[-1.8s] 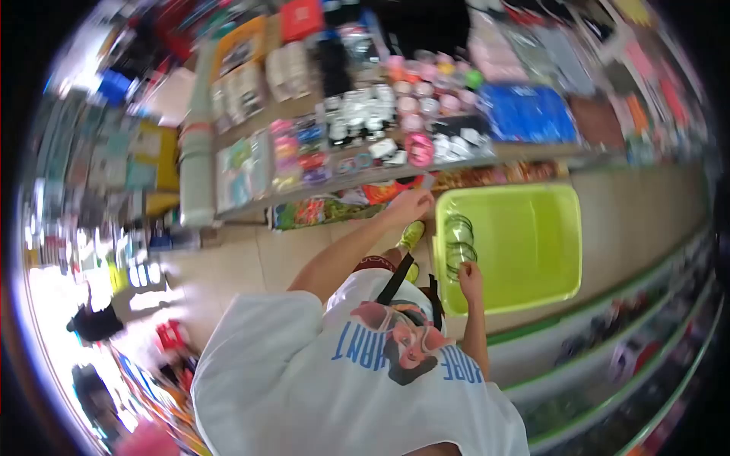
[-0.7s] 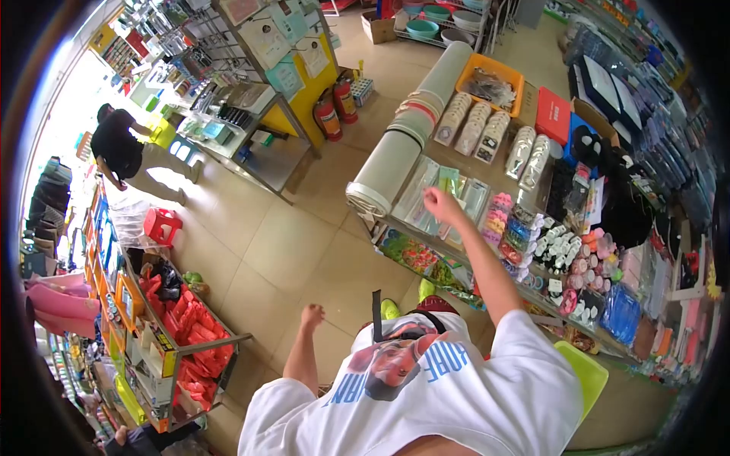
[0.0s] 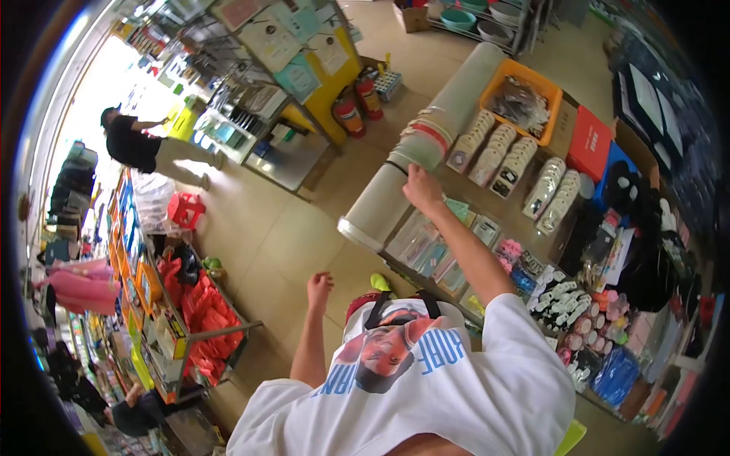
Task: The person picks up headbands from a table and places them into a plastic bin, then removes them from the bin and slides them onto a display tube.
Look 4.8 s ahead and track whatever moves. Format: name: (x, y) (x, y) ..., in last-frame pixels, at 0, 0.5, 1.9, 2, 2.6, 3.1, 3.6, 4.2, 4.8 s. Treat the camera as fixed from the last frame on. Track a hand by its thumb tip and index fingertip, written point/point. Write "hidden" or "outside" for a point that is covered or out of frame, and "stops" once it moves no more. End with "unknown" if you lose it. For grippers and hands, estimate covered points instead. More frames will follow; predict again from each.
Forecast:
black headband: (398, 168) (453, 239) (424, 274) (427, 274) hidden hidden outside outside (511, 436)
thin pale headband: hidden (413, 155) hidden hidden hidden hidden outside (514, 413) (521, 409)
left hand: (326, 275)/(330, 272) (399, 156)/(404, 152) (344, 333)/(345, 336) (353, 337)/(353, 340) (372, 317)/(370, 322) (410, 370)/(407, 366) outside (521, 410)/(521, 409) (517, 408)/(525, 405)
right hand: (408, 183)/(414, 170) (461, 266)/(470, 258) (427, 284)/(433, 279) (425, 295)/(431, 290) (424, 410)/(423, 413) (422, 442)/(417, 441) outside outside (506, 443)/(506, 441)

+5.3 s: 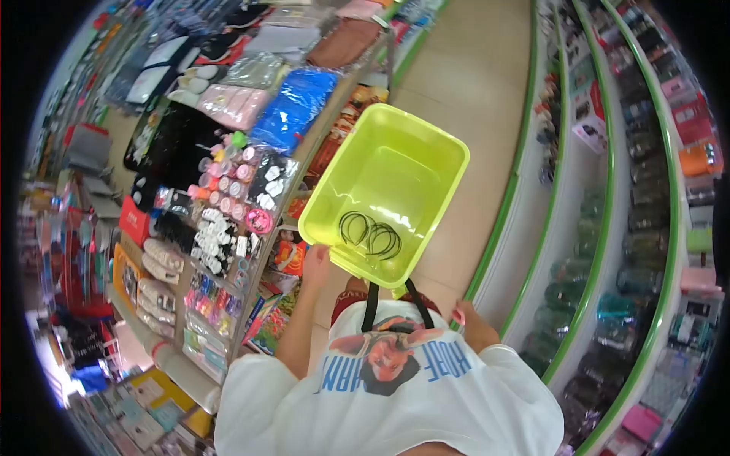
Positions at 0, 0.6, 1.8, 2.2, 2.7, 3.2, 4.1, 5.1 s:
pale green headband: hidden hidden hidden (149, 364) (149, 362) (162, 416) hidden (343, 250)
thin translucent headband: hidden hidden (157, 369) (163, 375) (162, 371) (172, 387) hidden (398, 265)
left hand: (327, 254)/(326, 250) (345, 382)/(344, 381) (310, 419)/(313, 417) (216, 417)/(217, 415) (158, 372)/(155, 369) (174, 426)/(172, 427) (287, 419)/(289, 420) (323, 263)/(321, 258)
right hand: (453, 300)/(450, 304) (395, 299)/(397, 298) (165, 367)/(161, 364) (170, 371)/(166, 370) (171, 373)/(166, 370) (171, 385)/(170, 382) (244, 406)/(243, 402) (411, 273)/(414, 266)

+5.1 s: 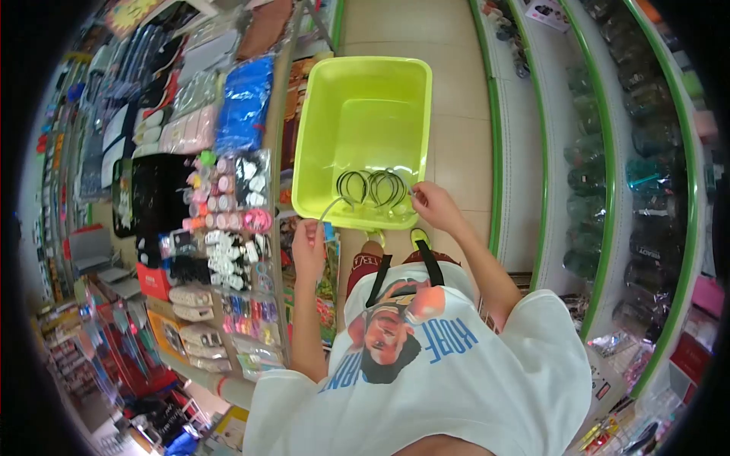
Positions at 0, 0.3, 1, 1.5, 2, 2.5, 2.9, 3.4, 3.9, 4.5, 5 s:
pale green headband: (335, 206) (339, 170) (343, 172) hidden hidden hidden hidden hidden hidden hidden hidden
thin translucent headband: (398, 197) (376, 177) (374, 177) hidden hidden hidden hidden hidden hidden hidden hidden
left hand: (322, 228)/(318, 224) (333, 168)/(332, 165) (339, 179)/(339, 170) (316, 239)/(315, 235) (386, 370)/(388, 369) (327, 409)/(328, 406) (347, 411)/(348, 408) (345, 412)/(347, 410) (227, 414)/(225, 413) (226, 405)/(221, 404) (225, 413)/(223, 412)
right hand: (414, 200)/(415, 192) (386, 179)/(389, 178) (379, 192)/(385, 189) (367, 223)/(370, 218) (366, 236)/(370, 222) (305, 389)/(303, 382) (237, 409)/(228, 403) (231, 409)/(221, 403) (229, 399)/(226, 399) (233, 401)/(229, 401) (235, 408)/(229, 405)

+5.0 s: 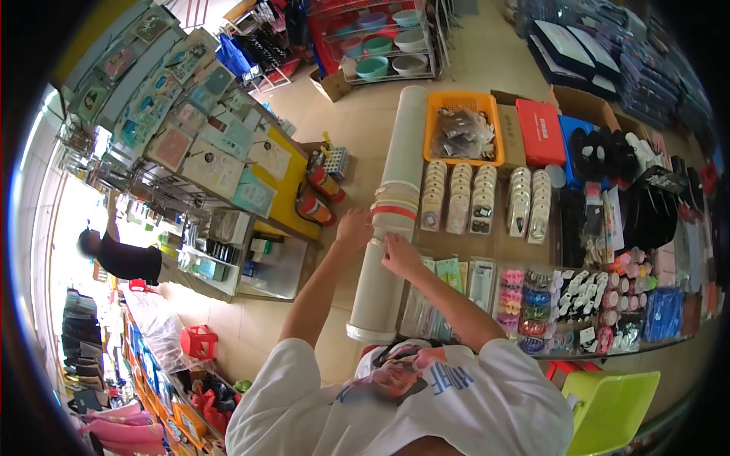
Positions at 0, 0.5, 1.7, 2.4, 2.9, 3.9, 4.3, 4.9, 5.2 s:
pale headband with flower ornaments: (379, 242) (374, 254) (419, 391) outside outside (594, 424) hidden hidden hidden
thin light pink headband: (384, 223) (379, 217) (357, 390) outside (608, 435) (594, 397) hidden hidden hidden
left hand: (369, 226)/(370, 221) (367, 217)/(362, 217) (354, 397)/(358, 388) outside/(538, 450) (611, 433)/(614, 429) (595, 396)/(597, 393) (588, 415)/(590, 412) (465, 429)/(463, 424) (430, 422)/(429, 419)
right hand: (386, 254)/(389, 243) (385, 256)/(386, 246) (432, 388)/(425, 383) outside outside (586, 427)/(586, 426) (575, 444)/(576, 440) (562, 440)/(569, 436) (519, 408)/(527, 398)

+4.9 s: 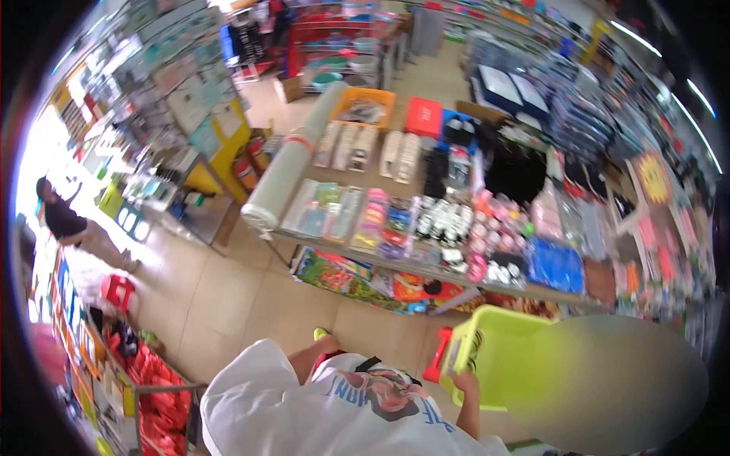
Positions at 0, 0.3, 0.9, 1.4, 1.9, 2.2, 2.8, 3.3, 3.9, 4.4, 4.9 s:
wide red headband: (300, 141) (300, 141) (300, 141) (294, 142) (289, 147) (287, 142) (316, 182) (323, 179) (304, 180) (292, 213) (366, 355)
translucent pink headband: hidden hidden hidden hidden hidden hidden (298, 126) (298, 126) (271, 111) (182, 238) hidden
left hand: (337, 351)/(336, 348) (300, 330)/(300, 332) (244, 326)/(249, 330) (245, 297)/(249, 300) (238, 262)/(241, 268) (240, 245)/(242, 249) (281, 132)/(283, 127) (287, 132)/(288, 130) (262, 114)/(260, 113) (184, 238)/(190, 244) (259, 356)/(258, 362)
right hand: (450, 374)/(459, 373) (376, 291)/(385, 286) (287, 195)/(294, 189) (294, 136)/(295, 134) (288, 140)/(289, 132) (284, 138)/(285, 132) (309, 180)/(314, 177) (316, 179)/(321, 176) (299, 182)/(303, 178) (281, 217)/(285, 213) (354, 352)/(358, 356)

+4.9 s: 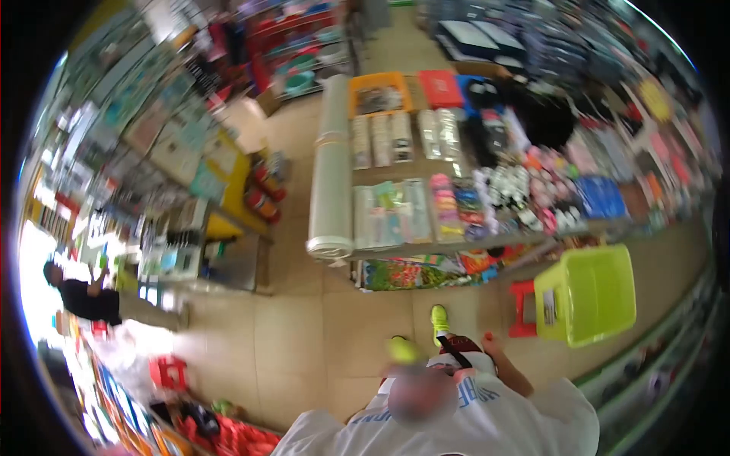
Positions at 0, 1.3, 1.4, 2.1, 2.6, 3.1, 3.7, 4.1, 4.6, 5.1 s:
wide red headband: (488, 339) (586, 391) (599, 374) (568, 281) (575, 279) hidden hidden hidden hidden hidden
left hand: (381, 387)/(382, 393) (576, 313)/(573, 312) (570, 316)/(569, 314) (588, 284)/(588, 281) (498, 317)/(495, 321) (469, 390)/(463, 394) (391, 384)/(387, 387) (376, 375)/(373, 374) (352, 340)/(352, 339) (306, 159)/(305, 158)
right hand: (479, 341)/(481, 342) (575, 395)/(571, 397) (589, 381)/(586, 385) (575, 286)/(573, 292) (581, 306)/(580, 306) (572, 327)/(574, 323) (444, 308)/(445, 305) (370, 212)/(371, 209) (333, 135)/(333, 133) (330, 136)/(331, 134)

